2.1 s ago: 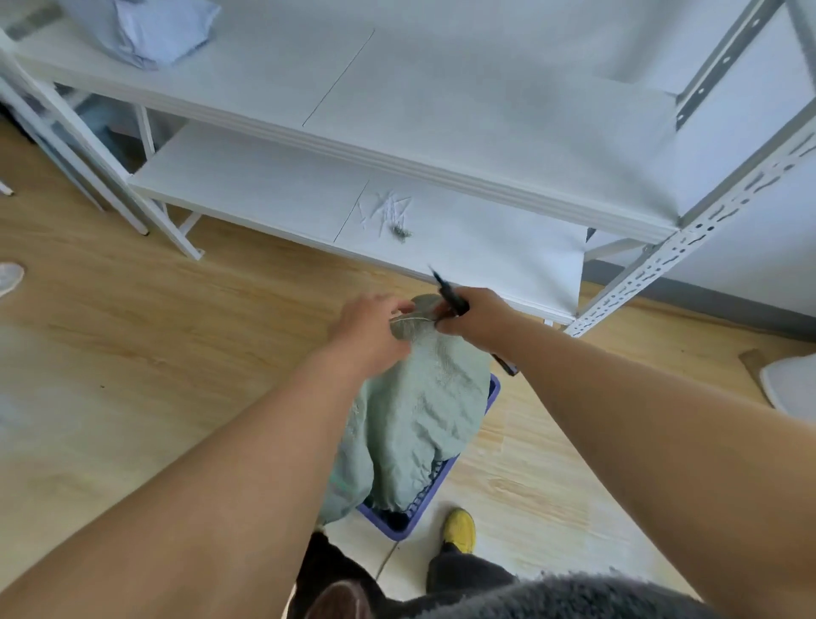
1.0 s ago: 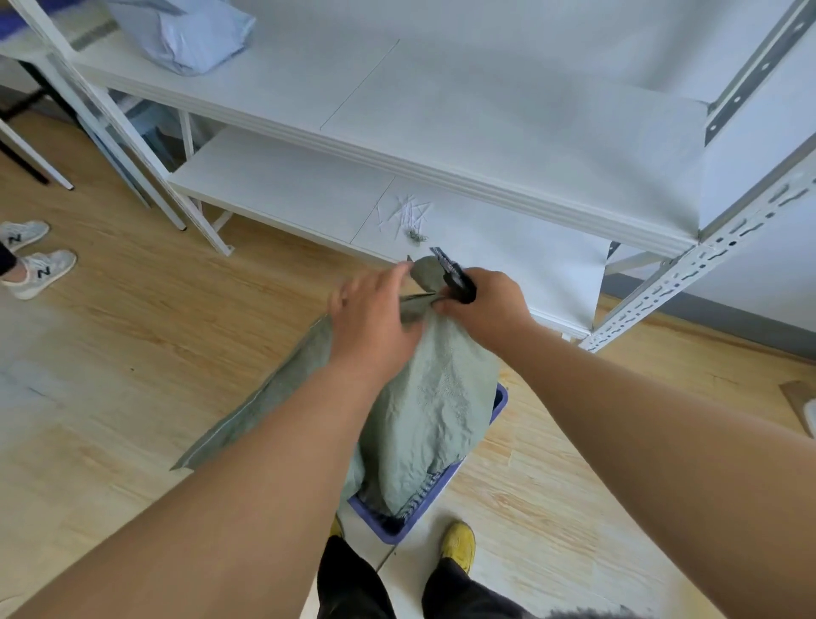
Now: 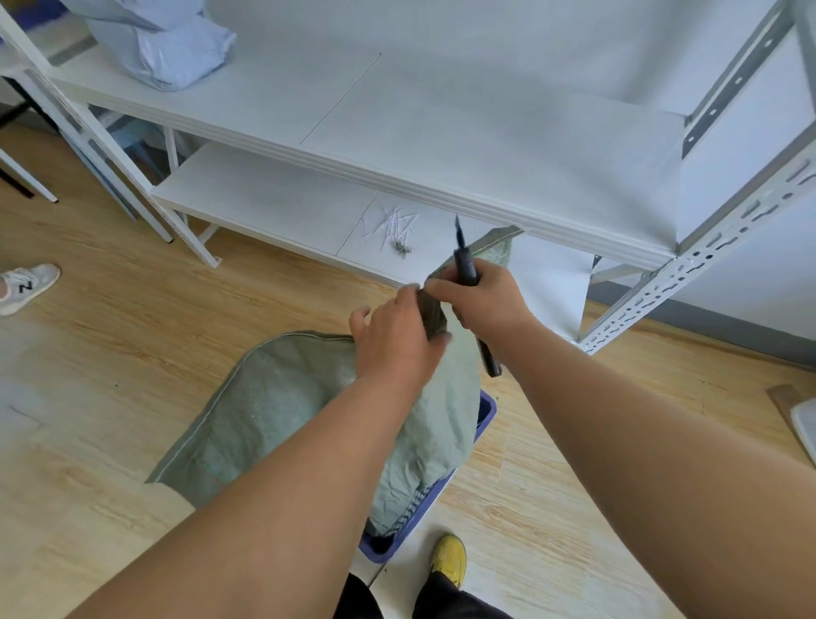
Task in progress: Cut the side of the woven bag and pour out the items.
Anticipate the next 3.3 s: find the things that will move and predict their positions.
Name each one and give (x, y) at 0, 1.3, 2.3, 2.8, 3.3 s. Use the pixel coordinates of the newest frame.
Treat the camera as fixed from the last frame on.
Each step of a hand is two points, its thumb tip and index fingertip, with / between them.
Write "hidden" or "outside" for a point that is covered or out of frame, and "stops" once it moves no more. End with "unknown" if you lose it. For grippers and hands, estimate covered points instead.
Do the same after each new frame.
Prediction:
green woven bag: (427, 415) (407, 381) (358, 407) (344, 389) (348, 372)
black utility knife: (472, 287) (471, 176) (374, 293) (414, 261) (423, 257)
left hand: (450, 320)/(426, 288) (351, 247)/(369, 229) (313, 269)/(326, 256) (303, 362)/(254, 269) (288, 297)/(278, 299)
right hand: (430, 284)/(437, 288) (450, 194)/(461, 202) (317, 314)/(336, 273) (364, 258)/(375, 247) (376, 241)/(392, 229)

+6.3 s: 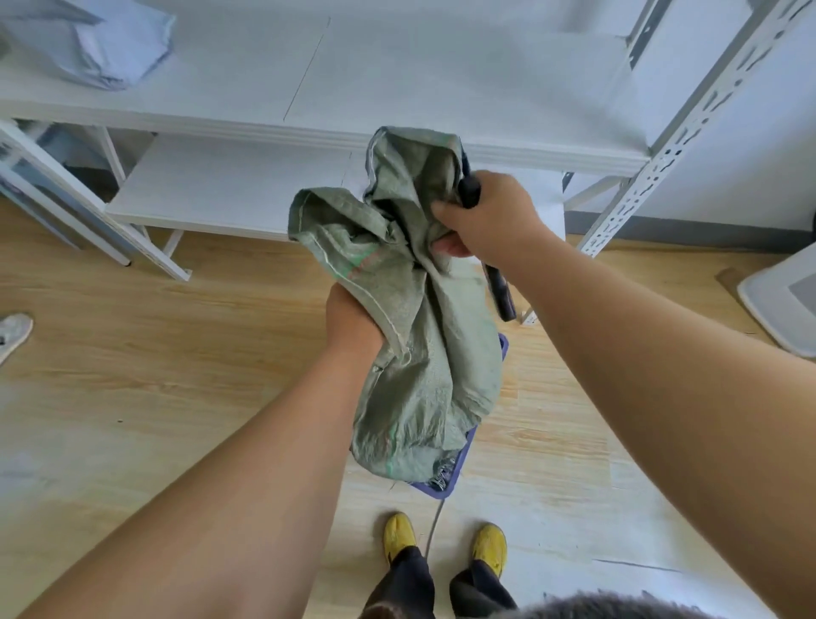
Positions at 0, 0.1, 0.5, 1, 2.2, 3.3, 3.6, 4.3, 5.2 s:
green woven bag: (421, 313) (422, 304) (426, 329) (418, 333) (422, 297) (425, 281) (416, 301) (434, 280) (411, 313)
black utility knife: (483, 236) (482, 213) (471, 256) (461, 305) (483, 326) (482, 284) (476, 331) (495, 282) (486, 325)
right hand: (434, 195)/(447, 197) (436, 189)/(447, 190) (409, 227)/(419, 216) (417, 298)/(437, 306) (438, 286)/(450, 292) (428, 262)/(446, 268) (414, 318)/(430, 292) (450, 245)/(466, 248) (454, 308)/(452, 280)

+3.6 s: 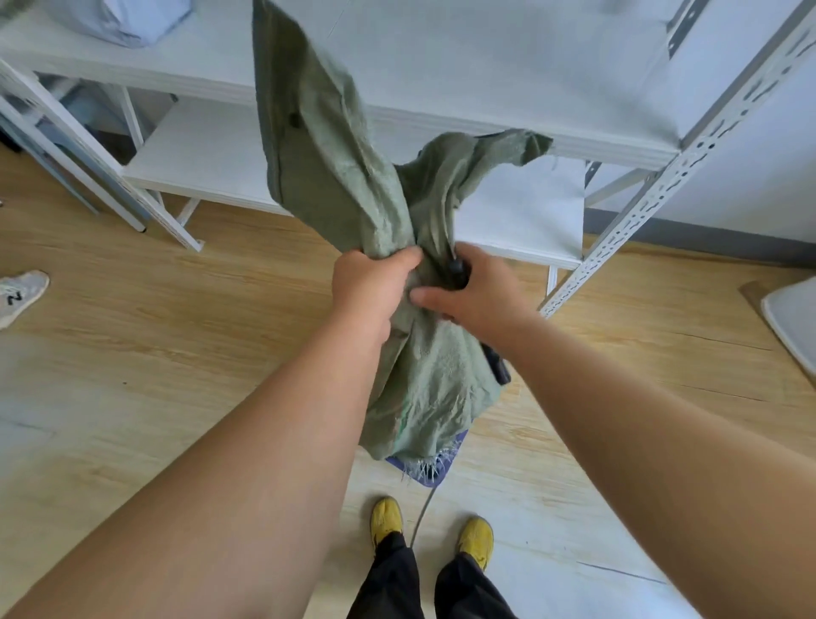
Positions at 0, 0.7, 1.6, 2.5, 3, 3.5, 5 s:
green woven bag: (414, 274) (435, 254) (410, 290) (424, 234) (445, 188) (418, 133) outside
black utility knife: (474, 310) (498, 260) (486, 307) (492, 199) (480, 68) (479, 60) outside
left hand: (426, 246)/(400, 250) (400, 294)/(404, 313) (389, 334)/(393, 314) (409, 259)/(416, 260) (458, 152)/(442, 111) (473, 90)/(410, 45) (766, 318)/(672, 237)
right hand: (410, 292)/(430, 266) (454, 217)/(471, 221) (455, 287)/(455, 257) (454, 181)/(451, 150) (423, 35)/outside outside outside

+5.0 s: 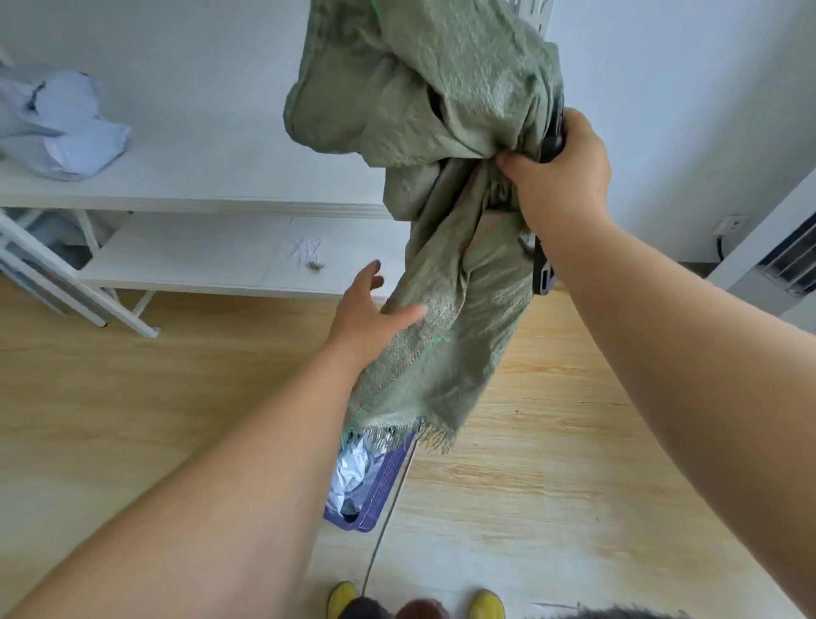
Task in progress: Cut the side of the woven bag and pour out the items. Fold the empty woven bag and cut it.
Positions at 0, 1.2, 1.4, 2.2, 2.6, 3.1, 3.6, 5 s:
green woven bag: (459, 211) (16, 249) (114, 224) (742, 179) (678, 276) (649, 291) (699, 305) (571, 375)
black utility knife: (548, 198) (161, 228) (246, 211) outside (739, 275) (716, 289) (773, 290) (604, 401)
left hand: (427, 307)/(383, 264) outside outside (645, 216)/(590, 222) (662, 216)/(617, 221) (624, 228)/(610, 220) (671, 267)/(657, 264) (546, 404)/(546, 397)
right hand: (508, 151)/(528, 125) (99, 196)/(109, 169) (198, 182)/(206, 154) outside (707, 291)/(713, 262) (699, 296)/(698, 280) (773, 301)/(760, 286) (611, 409)/(607, 399)

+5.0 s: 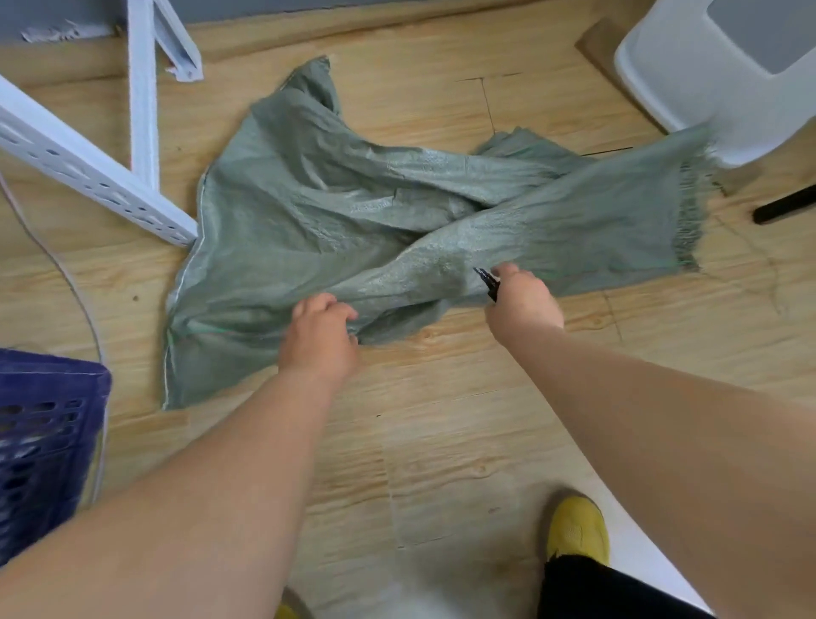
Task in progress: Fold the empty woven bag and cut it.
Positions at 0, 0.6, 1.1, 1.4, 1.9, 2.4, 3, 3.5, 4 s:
green woven bag: (408, 236) (387, 240) (416, 321) (417, 340) (459, 368) (455, 390) (455, 322) (450, 253) (466, 307)
black utility knife: (491, 285) (483, 265) (514, 372) (469, 238) (477, 257) (461, 290) (627, 103) outside (578, 183)
left hand: (350, 332)/(354, 309) (335, 290)/(336, 253) (384, 421)/(390, 387) (386, 298)/(394, 266) (363, 329)/(377, 326) (332, 373)/(332, 351) (299, 178)/(291, 161) outside (361, 196)/(330, 196)
right hand: (507, 305)/(499, 278) (499, 278)/(489, 259) (527, 388)/(525, 384) (493, 259)/(474, 203) (483, 273)/(483, 273) (481, 293)/(476, 283) (635, 142)/(636, 110) outside (589, 205)/(588, 201)

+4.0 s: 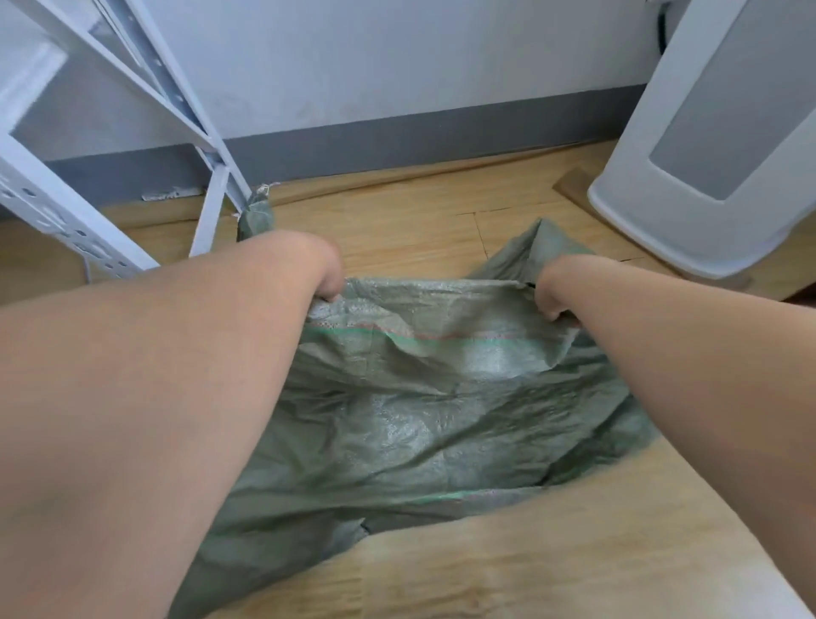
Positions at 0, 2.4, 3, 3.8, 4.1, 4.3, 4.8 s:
green woven bag: (433, 396) (437, 370) (410, 365) (418, 362) (413, 364) (408, 361) (396, 286)
black utility knife: (533, 286) (525, 289) (455, 376) (463, 406) (506, 418) (477, 376) (472, 236)
left hand: (338, 294)/(316, 295) (320, 304)/(328, 295) (277, 482)/(280, 398) (229, 353)/(243, 358) (222, 356)/(237, 361) (205, 352)/(204, 337) (294, 281)/(276, 234)
right hand: (543, 304)/(548, 301) (552, 313)/(547, 293) (459, 417)/(455, 366) (465, 451)/(467, 407) (486, 422)/(479, 426) (478, 385)/(485, 369) (456, 220)/(464, 191)

